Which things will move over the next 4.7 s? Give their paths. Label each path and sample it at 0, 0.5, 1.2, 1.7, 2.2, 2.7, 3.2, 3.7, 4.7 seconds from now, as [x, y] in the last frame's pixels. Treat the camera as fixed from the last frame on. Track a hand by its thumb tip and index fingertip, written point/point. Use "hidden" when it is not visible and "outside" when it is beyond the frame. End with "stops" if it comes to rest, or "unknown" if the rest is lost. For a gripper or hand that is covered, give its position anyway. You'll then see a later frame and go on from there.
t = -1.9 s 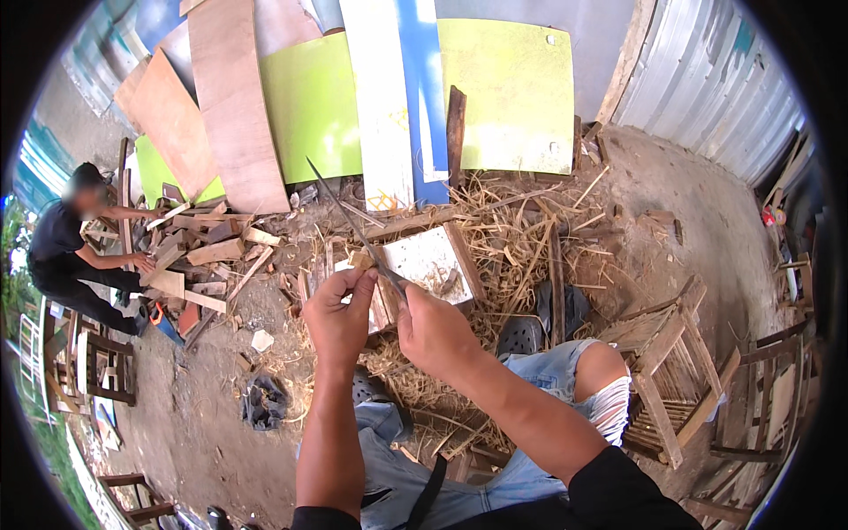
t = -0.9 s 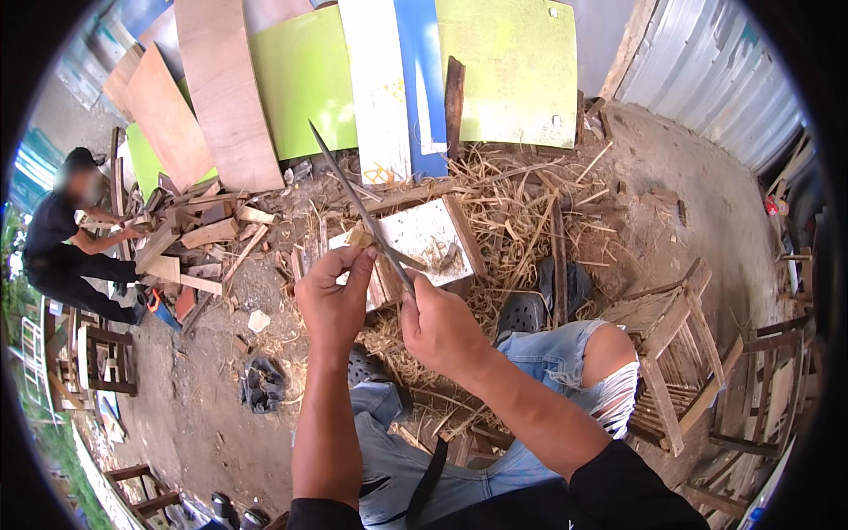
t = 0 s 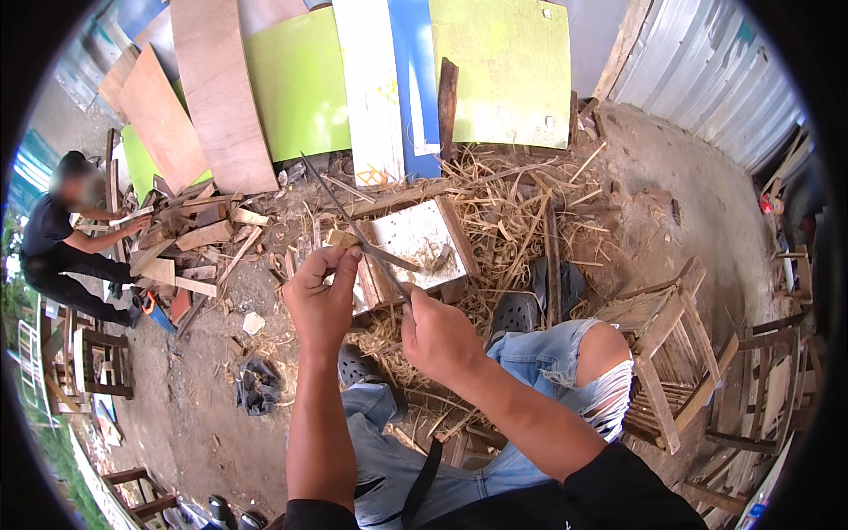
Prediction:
long machete with wooden handle: [375, 257] [415, 275] [422, 286] [425, 278] [410, 280] [417, 285] [427, 284] [424, 285] [457, 222]
flat bamboo strip: [375, 252] [369, 252] [370, 252] [365, 254] [355, 256] [357, 257] [353, 257] [347, 258] [312, 281]
left hand: [352, 250]/[345, 254] [344, 251]/[340, 258] [344, 250]/[338, 256] [349, 256]/[334, 234] [339, 253]/[329, 252] [334, 250]/[325, 254] [328, 249]/[320, 255] [319, 251]/[309, 259] [320, 303]/[310, 308]
right hand: [411, 318]/[414, 300] [432, 314]/[434, 301] [449, 328]/[451, 320] [446, 324]/[447, 313] [427, 316]/[429, 304] [438, 321]/[441, 308] [447, 331]/[449, 319] [450, 332]/[452, 321] [472, 265]/[465, 256]

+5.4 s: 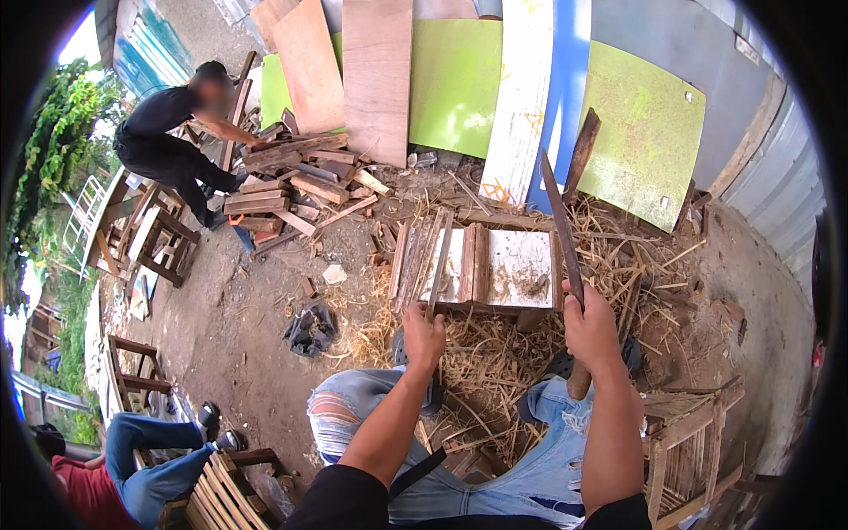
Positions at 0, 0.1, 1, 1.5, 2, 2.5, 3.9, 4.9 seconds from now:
long machete with wooden handle: [571, 261] [570, 259] [580, 265] [582, 262] [579, 265] [635, 264] [655, 256] [557, 245]
left hand: [440, 316]/[424, 307] [444, 319]/[427, 307] [453, 303]/[452, 301] [442, 318]/[423, 313] [413, 310]/[395, 305] [534, 300]/[527, 281] [463, 276]/[461, 258] [468, 286]/[463, 268]
right hand: [571, 298]/[566, 285] [571, 300]/[565, 289] [577, 297]/[572, 290] [582, 298]/[576, 290] [579, 297]/[573, 290] [622, 290]/[615, 281] [643, 265]/[643, 271] [569, 259]/[570, 259]

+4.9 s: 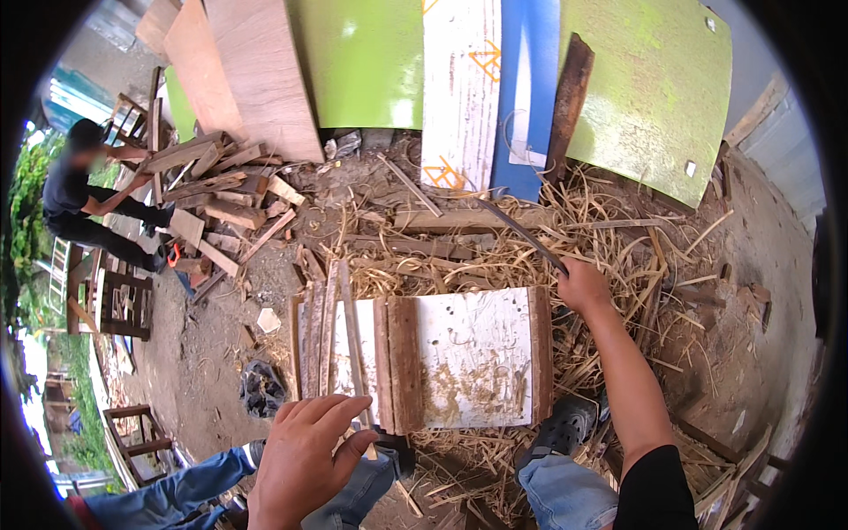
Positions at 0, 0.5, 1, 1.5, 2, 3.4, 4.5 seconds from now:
long machete with wooden handle: [543, 252] [492, 173] [430, 204] [435, 194] [522, 219] [542, 433] [474, 395]
thin bamboo stick: [409, 184] [409, 184] [409, 184] [405, 181] [407, 186] [397, 389] [401, 386]
left hand: [375, 440]/[366, 404] [235, 225]/[240, 207] [258, 362]/[263, 354] [252, 356]/[258, 348] [339, 349]/[310, 278] [377, 427]/[385, 410] [392, 429]/[398, 409]
right hand: [563, 273]/[564, 269] [529, 190]/[529, 188] [450, 211]/[460, 208] [451, 201]/[462, 197] [491, 274]/[515, 289] [528, 462]/[525, 448] [470, 423]/[478, 430]

